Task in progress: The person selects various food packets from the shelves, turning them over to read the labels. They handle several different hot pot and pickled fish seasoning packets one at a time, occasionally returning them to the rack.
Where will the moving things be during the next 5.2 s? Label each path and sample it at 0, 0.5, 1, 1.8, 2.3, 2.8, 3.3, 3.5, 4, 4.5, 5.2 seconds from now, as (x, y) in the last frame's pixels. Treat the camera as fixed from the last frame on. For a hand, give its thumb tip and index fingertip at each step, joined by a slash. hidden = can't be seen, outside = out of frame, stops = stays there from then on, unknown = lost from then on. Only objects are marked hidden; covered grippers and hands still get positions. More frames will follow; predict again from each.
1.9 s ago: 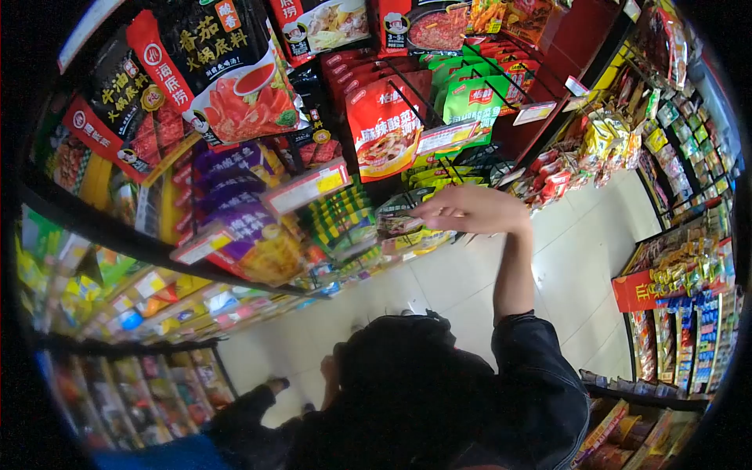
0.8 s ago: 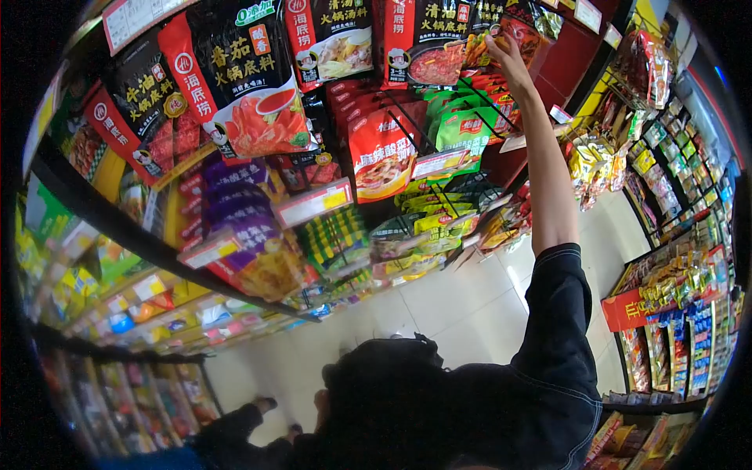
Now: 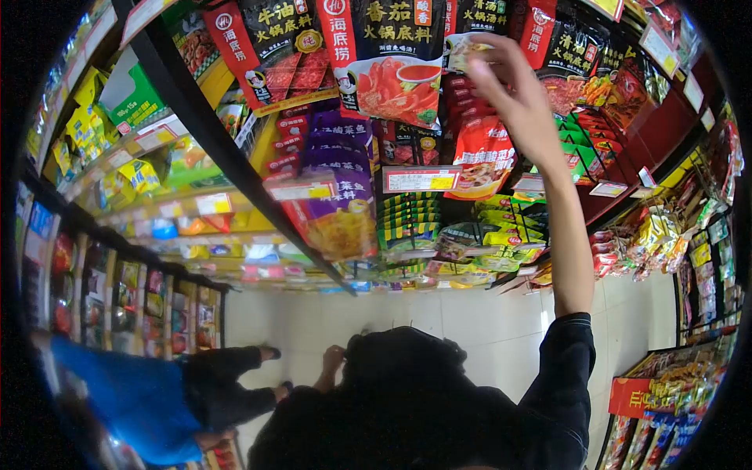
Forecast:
red and black tomato hot pot base packet: (388, 49) (393, 63) (447, 146) (431, 226) (430, 219) (432, 204) (415, 157) (413, 146) stops
left hand: (344, 353)/(346, 351) (343, 356)/(342, 353) (350, 319)/(351, 317) (417, 187)/(408, 176) (408, 182)/(400, 167) (416, 195)/(420, 171) (416, 206)/(427, 177) (414, 188)/(414, 157) (420, 278)/(426, 267) (427, 295)/(439, 293) (430, 325)/(440, 322)
right hand: (477, 65)/(478, 46) (440, 43)/(447, 38) (529, 86)/(508, 75) (466, 216)/(460, 201) (460, 211)/(457, 196) (451, 194)/(450, 180) (442, 171)/(448, 158) (422, 161)/(439, 145) (431, 274)/(427, 263) (564, 380)/(595, 319) (574, 453)/(618, 409)

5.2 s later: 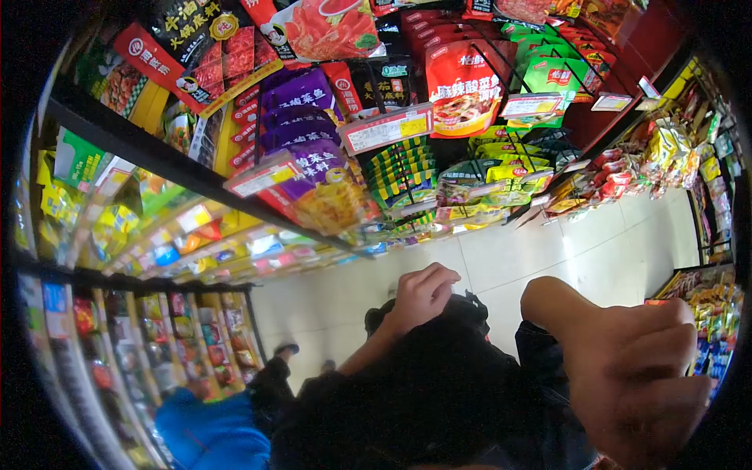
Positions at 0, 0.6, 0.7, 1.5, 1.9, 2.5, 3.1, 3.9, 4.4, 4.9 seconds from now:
red and black clear-oil spicy hot pot packet: (515, 9) (515, 9) (515, 9) outside outside outside outside stops
left hand: (443, 283)/(453, 279) (453, 280)/(458, 280) (446, 281)/(451, 280) (430, 284)/(435, 284) (433, 286)/(435, 286) (434, 282)/(435, 282) (428, 283)/(429, 283) (420, 281)/(422, 280) (421, 281)/(422, 279) (427, 280)/(428, 279)
right hand: outside/(653, 431) (543, 202)/(534, 202) (579, 162)/(576, 162) outside outside outside outside (609, 3)/(617, 6) outside outside

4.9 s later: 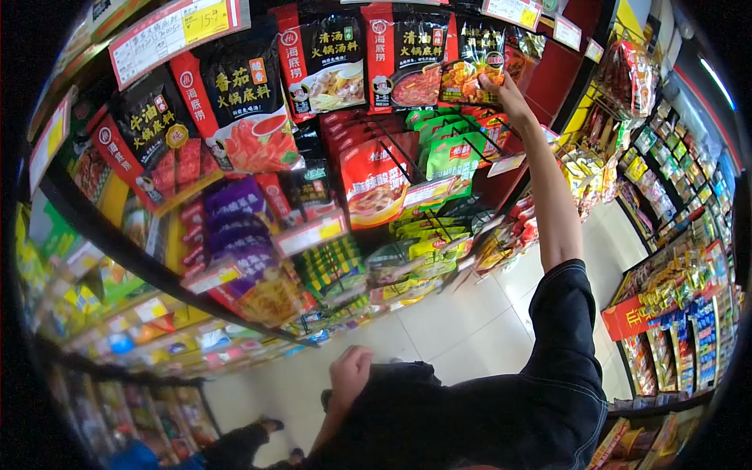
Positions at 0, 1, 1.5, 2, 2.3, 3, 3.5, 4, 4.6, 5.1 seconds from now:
black mala stir-fry seasoning packet: (475, 63) (565, 96) (389, 302) (336, 263) (332, 254) (315, 243) (301, 199) stops
black and orange hot pot seasoning packet with yellow lettering: (522, 59) (522, 59) (522, 59) (522, 59) (522, 59) (522, 59) (522, 59) (522, 59) (498, 60) (549, 82)
left hand: (367, 354)/(368, 354) (362, 352)/(364, 350) (358, 291)/(366, 274) (311, 237)/(300, 228) (301, 228)/(295, 214) (343, 267)/(331, 237) (316, 369)/(301, 371) (326, 350)/(283, 344) (285, 409)/(237, 412) (307, 375)/(253, 352)
right hand: (479, 74)/(482, 69) (593, 115)/(585, 107) (456, 312)/(453, 285) (367, 273)/(364, 253) (360, 267)/(355, 249) (337, 232)/(340, 216) (402, 262)/(401, 250) (544, 72)/(542, 65) (517, 62)/(516, 64) (569, 76)/(558, 76)

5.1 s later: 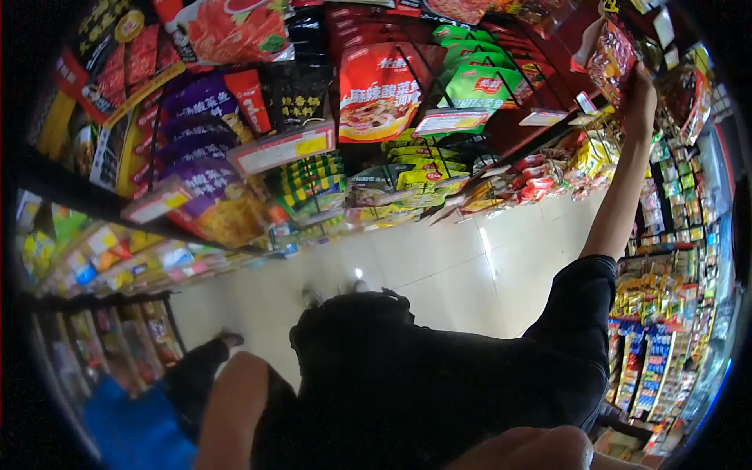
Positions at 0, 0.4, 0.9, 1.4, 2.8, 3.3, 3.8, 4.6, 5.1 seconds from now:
black and orange hot pot seasoning packet with yellow lettering: (611, 56) (653, 82) (645, 116) (380, 233) (318, 180) (300, 130) (281, 107) stops
left hand: (259, 423)/(172, 405) (285, 400)/(224, 364) (170, 370)/(167, 348) (334, 229)/(333, 197) (274, 151)/(264, 133) (318, 193)/(316, 157) (326, 238)/(319, 207) (337, 283)/(343, 270) (339, 283)/(344, 272)
right hand: (634, 63)/(622, 56) (654, 94)/(639, 80) (650, 112)/(636, 104) (422, 232)/(419, 228) (339, 176)/(340, 171) (325, 119)/(331, 122) (356, 175)/(362, 160) outside outside

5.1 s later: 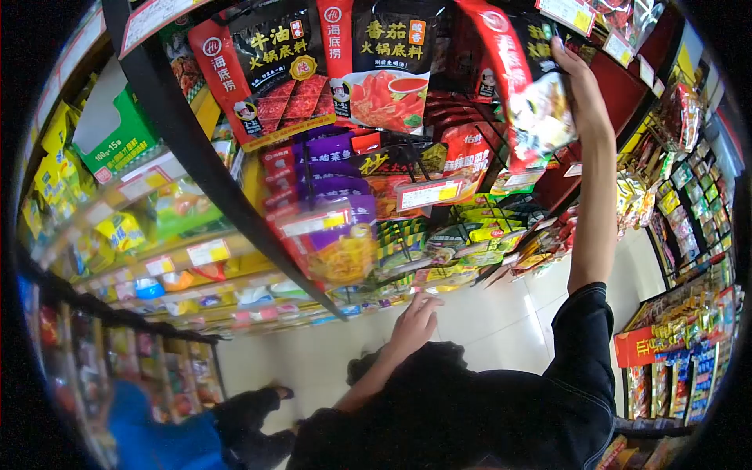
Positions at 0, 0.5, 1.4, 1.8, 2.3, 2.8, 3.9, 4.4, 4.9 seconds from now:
red and black clear broth hot pot packet: (529, 85) (572, 120) (423, 217) (421, 216) (421, 219) (423, 213) (416, 208) (405, 188) (405, 181)
left hand: (434, 315)/(440, 305) (431, 298)/(436, 288) (435, 240)/(425, 203) (428, 228)/(418, 201) (425, 229)/(416, 201) (430, 228)/(422, 201) (426, 223)/(423, 197) (415, 203)/(413, 171) (344, 266)/(326, 252)
right hand: (551, 39)/(533, 46) (581, 83)/(559, 70) (451, 216)/(444, 212) (445, 215)/(440, 212) (443, 221)/(440, 217) (446, 218)/(440, 215) (434, 204)/(433, 198) (424, 185)/(428, 177) (457, 247)/(456, 245)

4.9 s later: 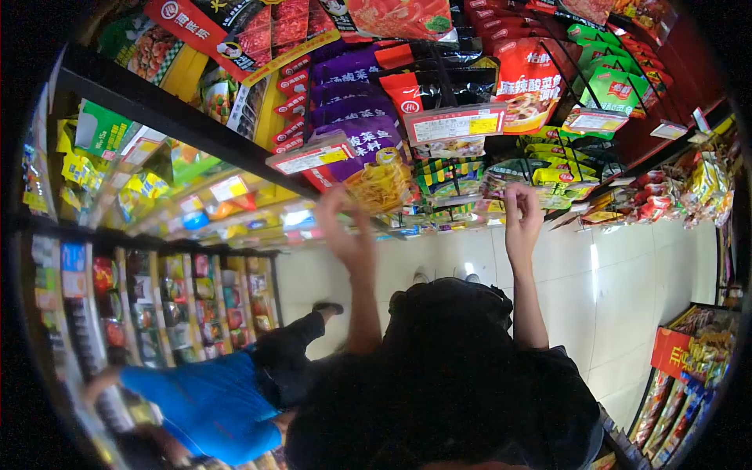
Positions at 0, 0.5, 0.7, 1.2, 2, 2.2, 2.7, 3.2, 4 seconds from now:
purple pickled fish seasoning packet: (360, 167) (360, 167) (360, 167) (360, 164) (360, 196) (364, 193) (370, 193) (338, 200) (338, 175)
left hand: (362, 202)/(342, 186) (363, 216)/(333, 202) (353, 214)/(315, 202) (362, 215)/(346, 197) (345, 237)/(335, 223) (353, 234)/(345, 222) (362, 229)/(355, 219) (362, 236)/(351, 221) (351, 213)/(343, 200)
right hand: (508, 191)/(508, 189) (493, 218)/(492, 215) (491, 224)/(490, 221) (485, 230)/(486, 226) (484, 233)/(483, 228) (479, 232)/(477, 227) (481, 232)/(481, 224) (369, 198)/(354, 168) (347, 181)/(339, 165)

